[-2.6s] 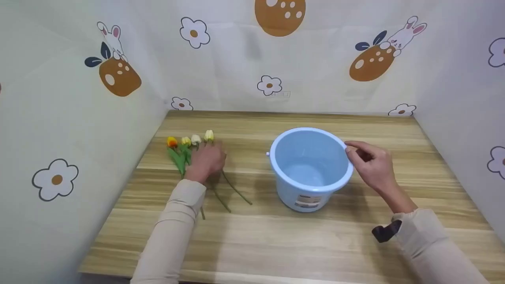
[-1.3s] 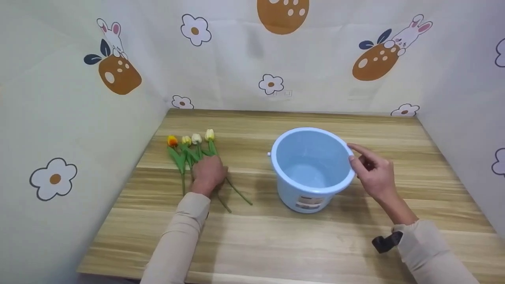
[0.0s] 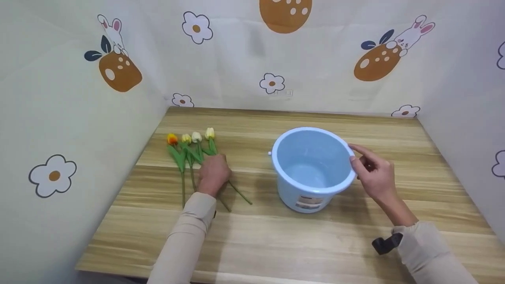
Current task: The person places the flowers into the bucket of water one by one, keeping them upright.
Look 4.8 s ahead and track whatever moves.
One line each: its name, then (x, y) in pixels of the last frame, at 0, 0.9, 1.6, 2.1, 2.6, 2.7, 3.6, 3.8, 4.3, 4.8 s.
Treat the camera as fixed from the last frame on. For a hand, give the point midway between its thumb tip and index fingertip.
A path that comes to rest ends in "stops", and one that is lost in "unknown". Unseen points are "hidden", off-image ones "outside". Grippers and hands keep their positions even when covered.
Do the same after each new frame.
pale yellow tulip: (215, 155) (218, 154) (221, 151) (221, 146) (221, 144) (221, 143) (223, 139) (224, 138) (226, 135) (227, 133)
left hand: (221, 168) (221, 170) (221, 162) (222, 158) (224, 156) (224, 155) (228, 151) (229, 149) (233, 147) (234, 145)

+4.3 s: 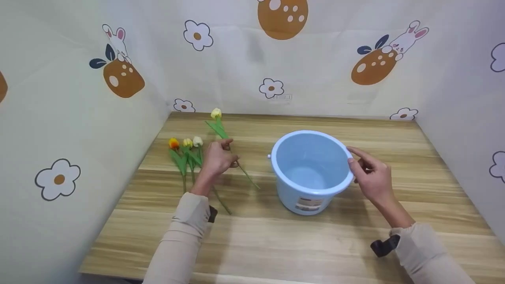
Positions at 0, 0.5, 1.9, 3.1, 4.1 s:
pale yellow tulip: (226, 139) (227, 137) (230, 133) (230, 131) (232, 129)
left hand: (233, 150) (234, 149) (236, 144) (236, 142) (238, 140)

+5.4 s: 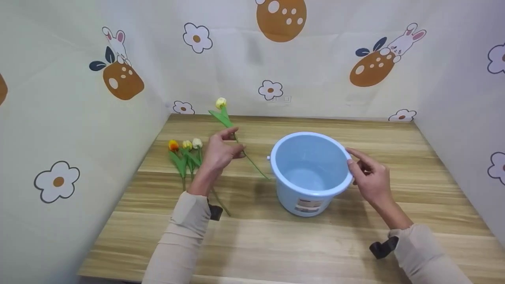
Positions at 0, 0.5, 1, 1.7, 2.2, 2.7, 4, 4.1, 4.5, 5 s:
pale yellow tulip: (233, 129) (233, 128) (235, 126) (237, 125) (238, 125) (238, 125) (243, 123) (243, 123) (245, 123) (249, 122)
left hand: (239, 139) (239, 139) (241, 137) (243, 137) (244, 137) (245, 137) (250, 135) (251, 134) (252, 134) (255, 133)

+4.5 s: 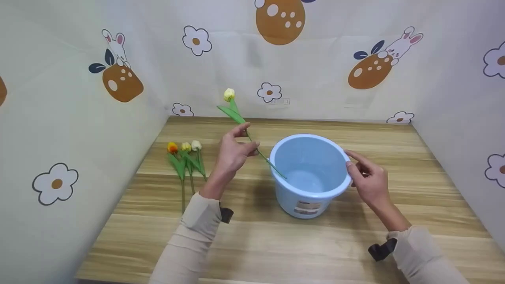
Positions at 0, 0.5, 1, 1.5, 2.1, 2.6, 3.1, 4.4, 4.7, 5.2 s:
pale yellow tulip: (245, 125) (248, 124) (251, 123) (254, 123) (260, 124) (266, 125) (270, 126) (279, 128) (283, 129) (289, 132)
left hand: (252, 136) (255, 135) (258, 136) (261, 136) (266, 138) (271, 140) (275, 141) (284, 143) (287, 144) (293, 147)

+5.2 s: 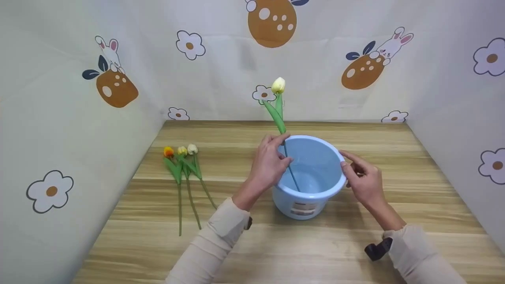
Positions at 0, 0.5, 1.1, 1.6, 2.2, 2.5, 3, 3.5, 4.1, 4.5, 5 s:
pale yellow tulip: (283, 133) (288, 135) (294, 136) (299, 136) (306, 137) (307, 137) (309, 139) (311, 140) (316, 144) (316, 147) (316, 149)
left hand: (287, 148) (292, 151) (297, 151) (302, 151) (307, 152) (308, 153) (310, 155) (312, 157) (313, 162) (314, 167) (314, 169)

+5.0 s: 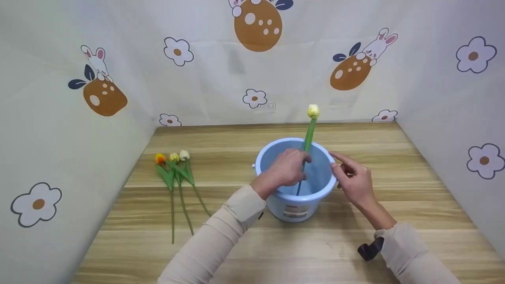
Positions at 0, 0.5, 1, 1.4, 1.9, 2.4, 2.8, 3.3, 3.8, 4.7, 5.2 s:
left hand: (305, 171) (306, 174) (305, 177) (304, 176) (299, 169) (288, 158) (273, 155) (245, 153) (213, 171) unknown

